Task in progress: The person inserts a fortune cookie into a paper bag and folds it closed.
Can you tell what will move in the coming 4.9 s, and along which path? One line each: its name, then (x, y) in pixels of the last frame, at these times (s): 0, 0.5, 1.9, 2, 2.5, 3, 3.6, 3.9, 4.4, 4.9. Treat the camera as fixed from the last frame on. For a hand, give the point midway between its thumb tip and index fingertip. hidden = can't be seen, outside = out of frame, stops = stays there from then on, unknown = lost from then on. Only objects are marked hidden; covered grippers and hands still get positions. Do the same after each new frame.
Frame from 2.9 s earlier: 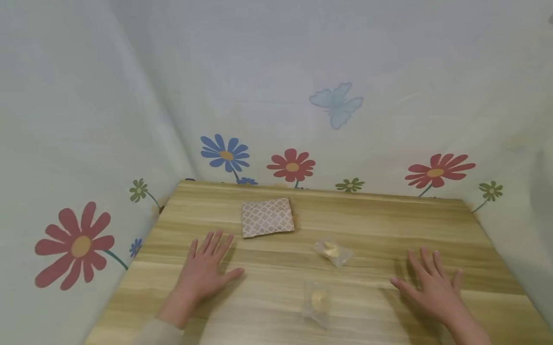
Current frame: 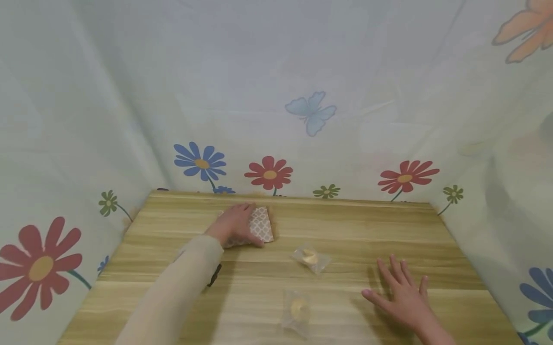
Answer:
patterned paper bag: (255, 225) (254, 226) (261, 235) (262, 237) (264, 249) stops
left hand: (255, 222) (254, 223) (261, 232) (263, 234) (266, 246) stops

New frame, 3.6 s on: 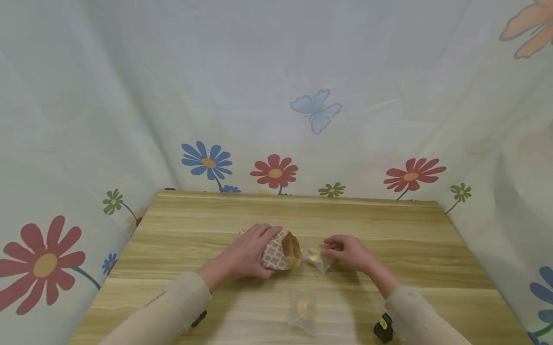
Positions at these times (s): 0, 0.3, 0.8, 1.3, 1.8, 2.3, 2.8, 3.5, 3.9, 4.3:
wrapped fortune cookie: (315, 258) (315, 259) (313, 255) (310, 259) (312, 258) (311, 237) (299, 241) (292, 236) (289, 238) (288, 238)
right hand: (316, 245) (312, 247) (310, 254) (310, 256) (313, 251) (314, 235) (301, 235) (294, 231) (290, 235) (290, 236)

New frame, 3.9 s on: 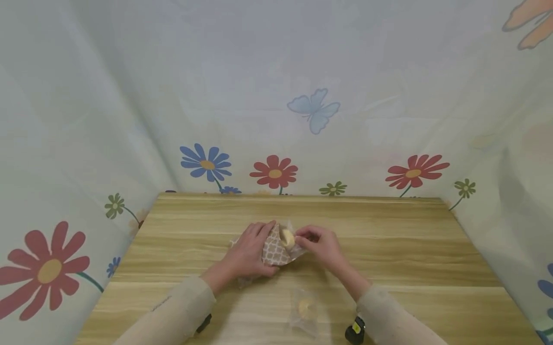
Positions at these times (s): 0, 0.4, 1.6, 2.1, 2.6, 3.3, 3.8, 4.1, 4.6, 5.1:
wrapped fortune cookie: (289, 239) (288, 239) (285, 236) (284, 236) (285, 237) (285, 234) (288, 232) (286, 228) stops
left hand: (272, 243) (273, 242) (273, 240) (274, 239) (275, 239) (277, 237) (279, 236) (277, 233) (276, 232) (273, 232)
right hand: (290, 236) (290, 237) (287, 237) (295, 232) (294, 236) (296, 231) (299, 230) (304, 230) (312, 277) (303, 292)

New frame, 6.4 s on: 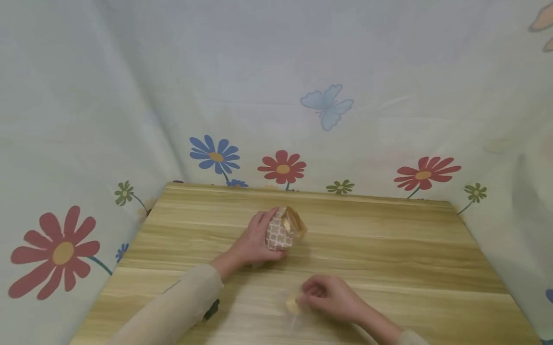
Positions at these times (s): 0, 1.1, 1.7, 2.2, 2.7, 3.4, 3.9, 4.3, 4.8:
wrapped fortune cookie: (286, 225) (284, 225) (284, 227) (286, 233) (291, 238) (294, 238) (292, 237) hidden hidden
wrapped fortune cookie: (293, 305) (285, 303) (287, 296) (321, 262) (335, 232) (325, 222) (318, 227) (313, 238) (313, 237)
left hand: (276, 229) (273, 230) (272, 231) (275, 236) (278, 240) stops
right hand: (296, 291) (281, 303) (287, 288) (322, 256) (336, 229) (326, 219) (320, 225) (313, 232) (313, 231)

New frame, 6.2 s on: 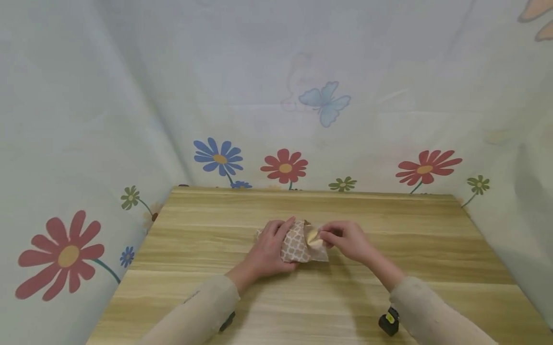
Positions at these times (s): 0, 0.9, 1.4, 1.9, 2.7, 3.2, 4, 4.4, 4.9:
wrapped fortune cookie: (314, 239) (312, 237) (309, 238) (318, 225) (311, 234) (307, 234) stops
right hand: (314, 233) (308, 229) (306, 226) (318, 216) (310, 225) (303, 224) (304, 234) (311, 230) (311, 237)

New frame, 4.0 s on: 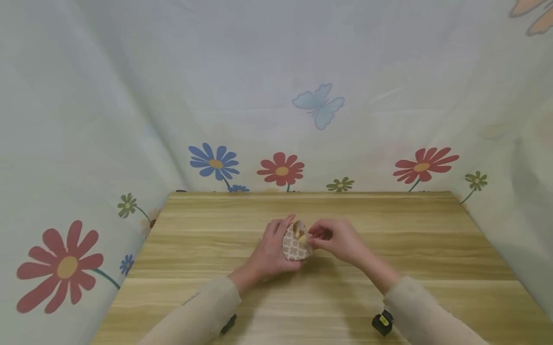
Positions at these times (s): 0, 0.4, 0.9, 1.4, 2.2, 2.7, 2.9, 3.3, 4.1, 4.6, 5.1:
patterned paper bag: (292, 245) (291, 245) (294, 246) (297, 241) (307, 254) (307, 265) (307, 266) (305, 263) (311, 259) stops
left hand: (294, 236) (294, 236) (295, 236) (296, 230) (294, 225) (296, 235) (295, 235) (291, 233) stops
right hand: (302, 236) (310, 233) (310, 240) (316, 226) (321, 225) (316, 229) (315, 229) (323, 224) (323, 232) stops

